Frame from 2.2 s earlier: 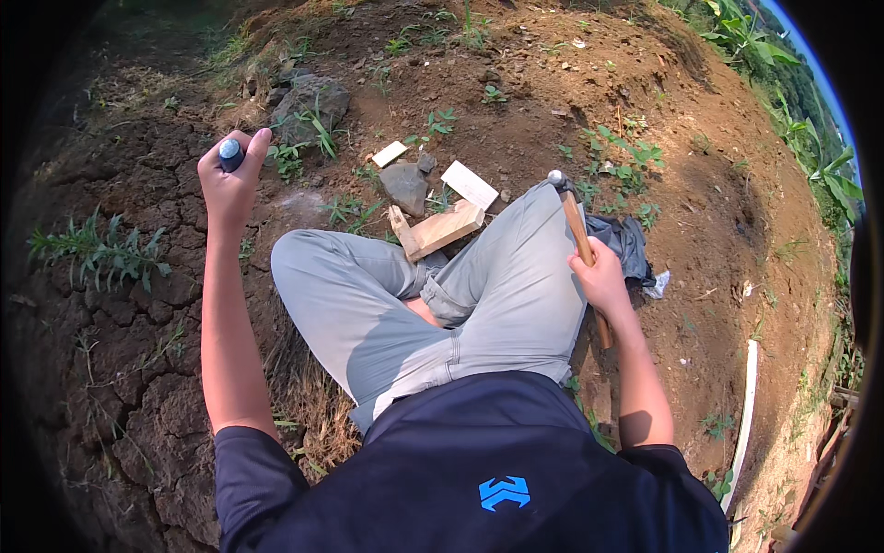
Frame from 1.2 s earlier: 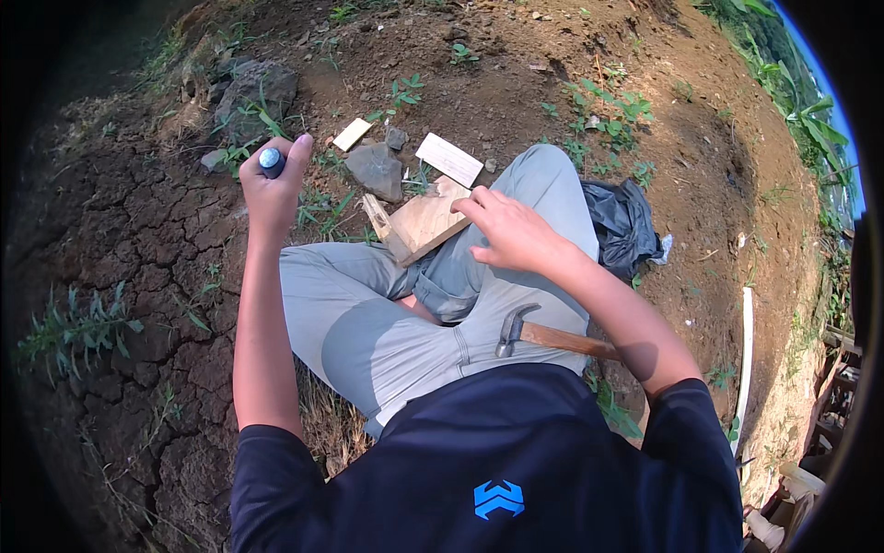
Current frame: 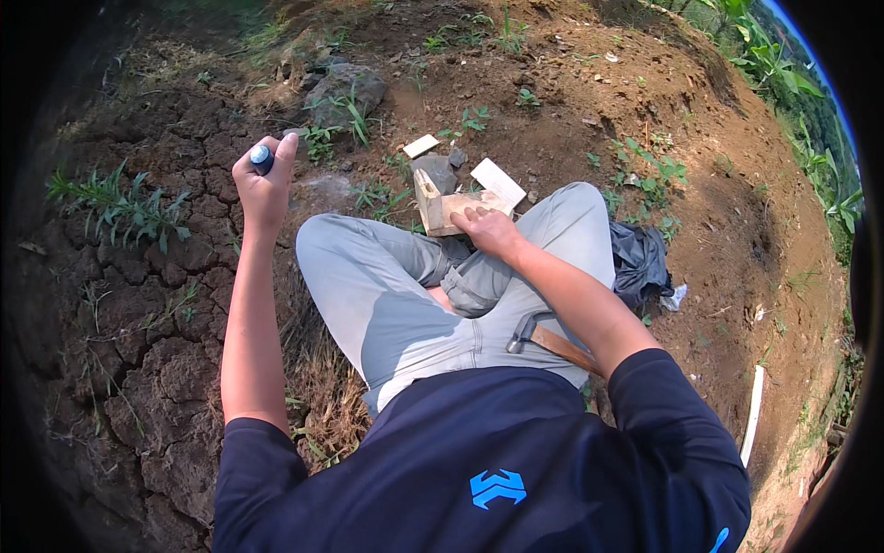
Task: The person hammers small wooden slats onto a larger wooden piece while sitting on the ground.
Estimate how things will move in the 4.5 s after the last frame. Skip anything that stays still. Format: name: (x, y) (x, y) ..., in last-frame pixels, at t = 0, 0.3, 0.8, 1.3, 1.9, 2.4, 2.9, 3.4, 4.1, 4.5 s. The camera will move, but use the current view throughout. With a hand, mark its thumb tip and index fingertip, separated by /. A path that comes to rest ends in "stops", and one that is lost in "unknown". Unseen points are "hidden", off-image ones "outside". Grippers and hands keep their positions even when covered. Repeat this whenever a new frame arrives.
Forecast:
blue-handled chisel: (262, 162) (327, 151) (351, 160) (383, 148) (399, 156) (409, 157) (401, 153) (405, 152) (411, 155) (412, 158)
large L-shaped wooden piece: (456, 210) (458, 226) (449, 232) (456, 234) stops
left hand: (291, 135)/(287, 166) (355, 131)/(344, 160) (376, 145)/(369, 167) (408, 132)/(397, 155) (407, 131)/(403, 150) (419, 134)/(416, 143) (403, 128)/(395, 129) (408, 127)/(406, 131) (413, 125)/(414, 132) (415, 125)/(415, 131)
right hand: (472, 227)/(459, 219) (463, 242)/(453, 238) (474, 239)/(454, 232) (473, 243)/(453, 237) (472, 265)/(458, 244) stops

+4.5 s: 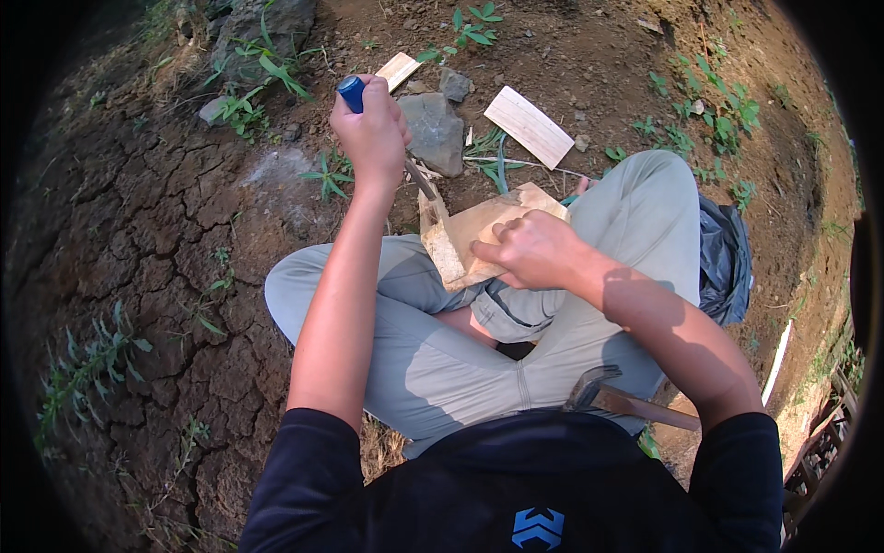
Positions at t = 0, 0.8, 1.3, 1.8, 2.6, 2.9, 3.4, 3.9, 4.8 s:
claw hammer with wooden handle: (633, 406) (636, 404) (668, 233) outside (435, 79) (449, 77) (463, 54) (453, 91) (488, 132)
blue-handled chisel: (387, 141) (383, 139) (395, 132) (400, 130) (404, 145) (403, 149) (415, 147) (415, 152) (431, 147)
left hand: (377, 76)/(380, 85) (382, 83)/(386, 90) (405, 81)/(406, 94) (416, 80)/(416, 98) (425, 92)/(428, 110) (426, 95)/(431, 122) (444, 94)/(441, 119) (452, 102)/(444, 131) (472, 112)/(458, 135)
right hand: (513, 276)/(485, 248) (655, 434)/(670, 382) (679, 304)/(682, 221) (447, 26)/outside (486, 121)/(472, 56) (502, 128)/(482, 37) (499, 115)/(487, 40) (512, 145)/(498, 56) (545, 167)/(532, 98)

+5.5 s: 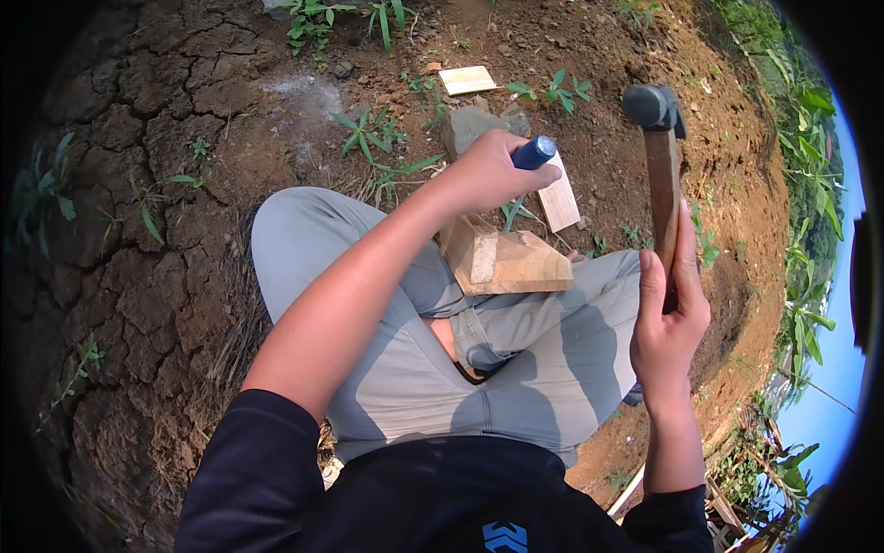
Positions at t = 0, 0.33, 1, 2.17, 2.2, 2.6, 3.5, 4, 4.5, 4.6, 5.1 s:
claw hammer with wooden handle: (664, 200) (607, 221) (642, 230) (588, 199) (588, 197) (581, 202) (609, 159) (557, 183) (566, 186) (582, 178) (603, 211)
blue-handled chisel: (500, 177) (498, 178) (460, 151) (467, 181) (466, 182) (467, 184) (471, 168) (465, 180) (459, 190) (459, 177) (469, 144)
left hand: (555, 178)/(527, 189) (559, 186)/(535, 192) (498, 129)/(472, 150) (498, 171)/(491, 178) (496, 175)/(492, 177) (500, 180)/(493, 181) (495, 160)/(474, 177) (477, 180)/(476, 168) (488, 189)/(482, 182) (487, 173)/(474, 182) (495, 122)/(471, 145)
right hand: (634, 255)/(658, 198) (615, 271)/(634, 215) (630, 265)/(642, 236) (602, 255)/(614, 187) (599, 253)/(613, 184) (585, 262)/(602, 195) (608, 224)/(629, 155) (577, 249)/(590, 181) (582, 253)/(596, 183) (592, 246)/(608, 180) (604, 254)/(620, 206)

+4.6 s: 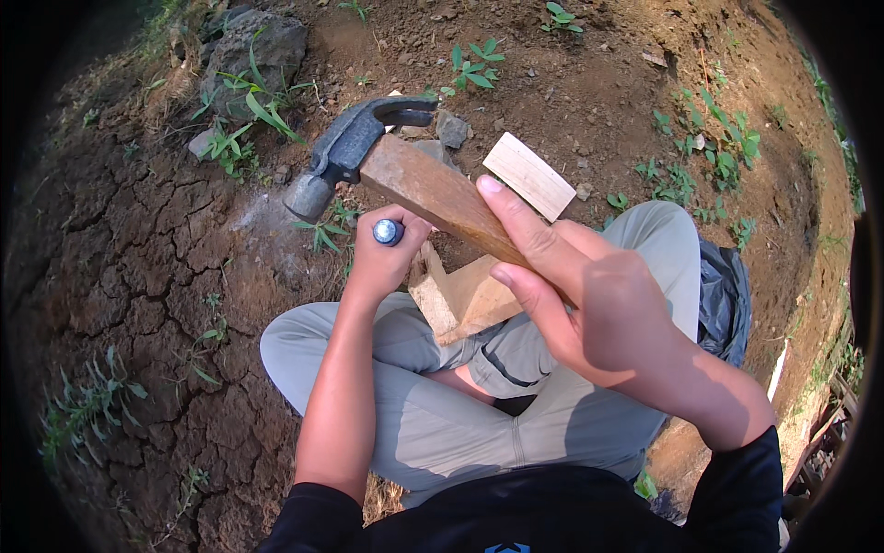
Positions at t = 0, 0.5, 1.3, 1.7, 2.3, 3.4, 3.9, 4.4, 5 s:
claw hammer with wooden handle: (463, 212) (541, 213) (499, 192) (472, 202) (447, 222) (456, 194) (377, 212) (415, 209) (426, 206)
blue-handled chisel: (395, 242) (366, 221) (399, 227) (409, 221) (405, 231) (378, 225) (382, 236) (386, 246) (367, 242)
left hand: (420, 220)/(413, 236) (379, 181)/(371, 219) (424, 178)/(423, 191) (436, 180)/(430, 201) (434, 189)/(435, 208) (390, 181)/(386, 211) (391, 197)/(391, 191) (405, 207)/(406, 212) (395, 215)/(388, 207)
right hand: (525, 282)/(497, 193) (567, 266)/(560, 195) (546, 252)/(517, 165) (521, 267)/(485, 187) (493, 274)/(460, 194) (518, 265)/(483, 173) (487, 279)/(427, 203) (503, 287)/(458, 198) (493, 263)/(442, 185)

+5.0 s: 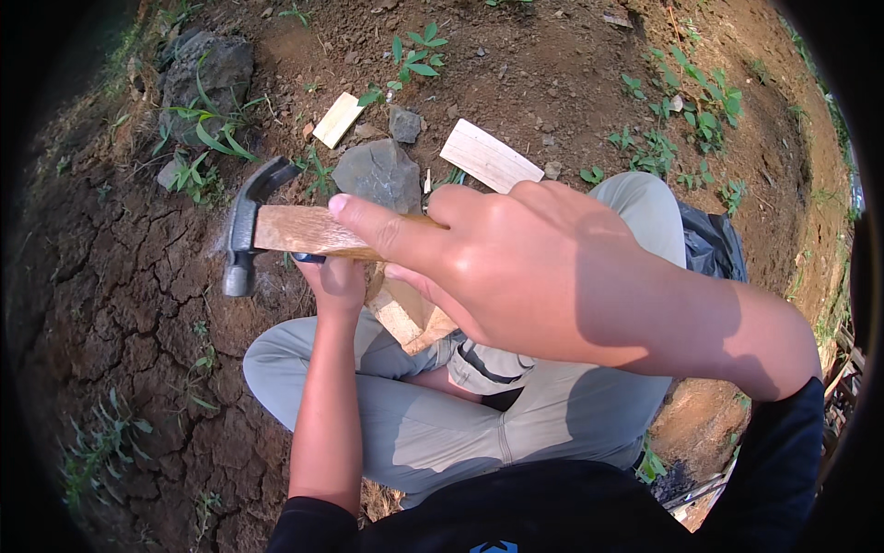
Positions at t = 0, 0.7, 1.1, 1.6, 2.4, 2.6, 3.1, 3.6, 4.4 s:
claw hammer with wooden handle: (345, 234) (498, 169) (479, 180) (355, 223) (377, 229) (375, 230) (376, 219) (398, 205) (392, 160)
blue-handled chisel: (325, 261) (314, 247) (341, 235) (347, 244) (351, 249) (347, 244) (353, 244) (340, 237) (327, 221)
left hand: (347, 230)/(341, 221) (314, 213)/(310, 250) (358, 197)/(356, 229) (369, 214)/(365, 203) (373, 219)/(371, 212) (368, 219)/(361, 204) (376, 223)/(377, 212) (351, 208)/(351, 229) (341, 178)/(340, 214)
right hand: (428, 281)/(358, 208) (539, 222)/(518, 145) (534, 240)/(500, 160) (441, 279)/(372, 200) (456, 283)/(398, 205) (451, 290)/(393, 207) (455, 289)/(394, 207) (469, 271)/(426, 185) (459, 222)/(408, 127)

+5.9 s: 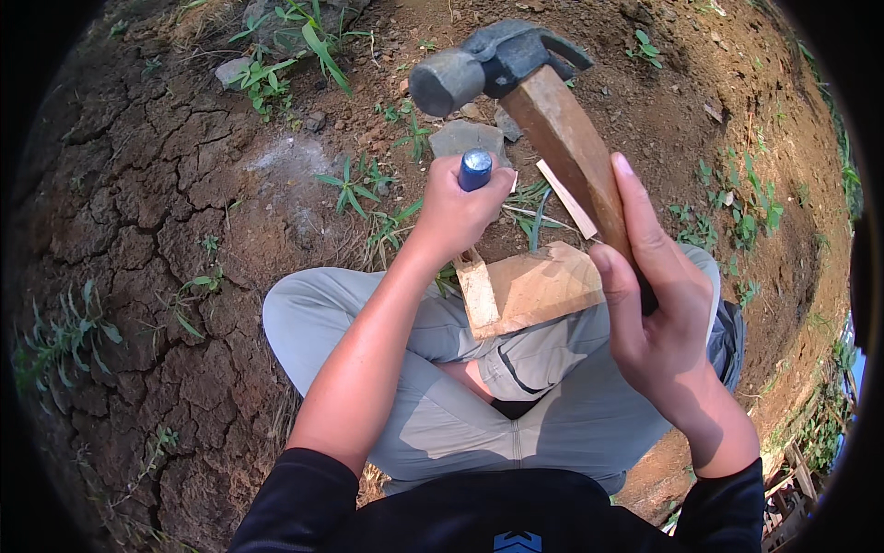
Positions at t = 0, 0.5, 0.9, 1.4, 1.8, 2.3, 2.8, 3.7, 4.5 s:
claw hammer with wooden handle: (594, 187) (589, 174) (559, 184) (565, 185) (555, 197) (587, 193) (532, 183) (590, 158) (515, 173)
blue-handled chisel: (468, 200) (466, 197) (467, 200) (467, 201) (466, 199) (442, 187) (448, 196) (429, 181) (444, 188)
left hand: (509, 174)/(496, 191) (507, 169)/(499, 186) (510, 174)/(492, 197) (505, 176)/(493, 191) (503, 179)/(493, 190) (472, 158)/(451, 188) (481, 163)/(473, 192) (452, 141)/(431, 173) (470, 157)/(473, 158)
right hand: (588, 256)/(592, 169) (585, 258)/(583, 179) (591, 247)/(591, 168) (582, 250)/(589, 170) (579, 255)/(581, 178) (600, 259)/(613, 175) (581, 249)/(566, 166) (619, 226)/(614, 147) (571, 244)/(546, 157)

